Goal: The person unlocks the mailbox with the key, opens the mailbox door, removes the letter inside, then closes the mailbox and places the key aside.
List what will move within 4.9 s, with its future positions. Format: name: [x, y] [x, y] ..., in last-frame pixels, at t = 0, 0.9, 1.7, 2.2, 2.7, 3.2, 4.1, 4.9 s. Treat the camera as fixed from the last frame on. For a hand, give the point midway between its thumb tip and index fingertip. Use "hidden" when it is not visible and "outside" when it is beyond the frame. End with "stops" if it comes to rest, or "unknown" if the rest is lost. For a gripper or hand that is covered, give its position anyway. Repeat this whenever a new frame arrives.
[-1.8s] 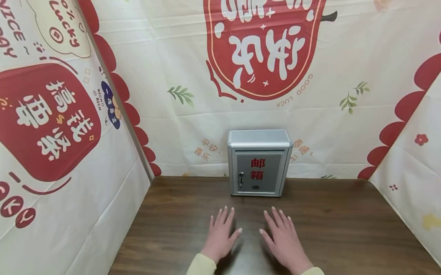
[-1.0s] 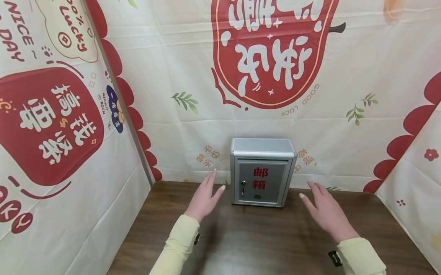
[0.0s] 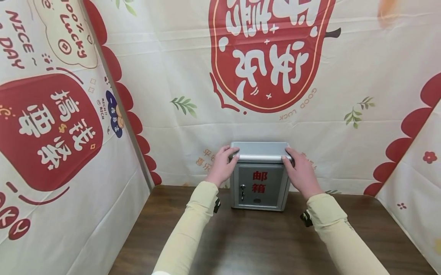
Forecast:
silver metal mailbox: [260, 177] [261, 177] [258, 183] [257, 189] [257, 195] [256, 201] stops
left hand: [246, 151] [246, 153] [242, 157] [240, 163] [239, 169] [237, 174] [237, 178] [237, 161]
right hand: [292, 152] [291, 152] [290, 159] [289, 163] [291, 171] [292, 176] [292, 180] [293, 180]

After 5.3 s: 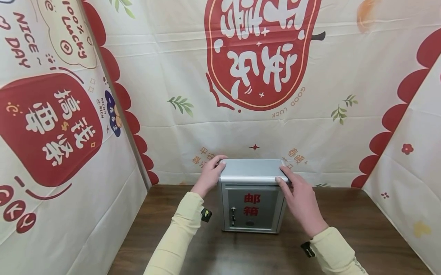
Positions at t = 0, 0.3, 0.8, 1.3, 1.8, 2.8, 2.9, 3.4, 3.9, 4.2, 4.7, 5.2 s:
right hand: [286, 173] [287, 174] [287, 174] [287, 174] [287, 179] [243, 221] [242, 221] [240, 221] stops

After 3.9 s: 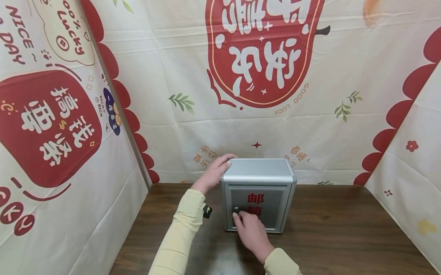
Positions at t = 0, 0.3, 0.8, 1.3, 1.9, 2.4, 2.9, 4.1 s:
small mailbox keys: [236, 213] [236, 213] [235, 214] [235, 214] [235, 214] [234, 215] [234, 215] [245, 239]
right hand: [243, 219] [243, 220] [240, 219] [241, 218] [241, 219] [242, 219] [242, 219] [253, 245]

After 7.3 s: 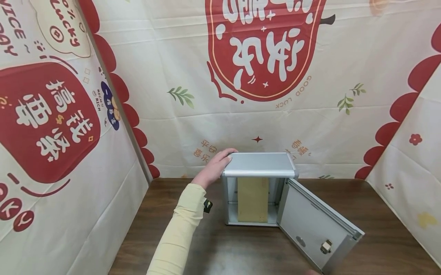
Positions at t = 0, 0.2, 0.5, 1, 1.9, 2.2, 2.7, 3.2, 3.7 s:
brown paper envelope: [253, 199] [253, 199] [253, 199] [253, 199] [248, 199] [247, 199] [247, 200] [248, 201] [254, 211]

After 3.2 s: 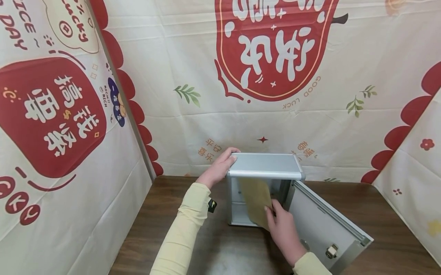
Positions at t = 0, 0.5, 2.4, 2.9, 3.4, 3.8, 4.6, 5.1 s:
brown paper envelope: [257, 203] [264, 216] [266, 263] [265, 257] stops
right hand: [273, 206] [285, 224] outside [265, 269] [267, 268] [266, 261] [302, 218] [328, 217]

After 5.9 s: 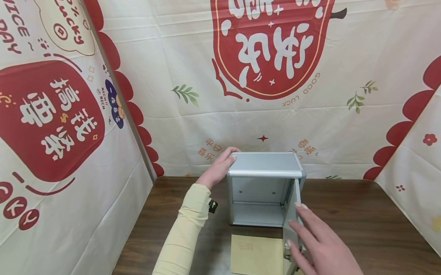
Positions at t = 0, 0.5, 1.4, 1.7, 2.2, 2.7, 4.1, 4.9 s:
right hand: [294, 233] [269, 227] [249, 196] [250, 192] [252, 190] [252, 190] [257, 218] [248, 214]

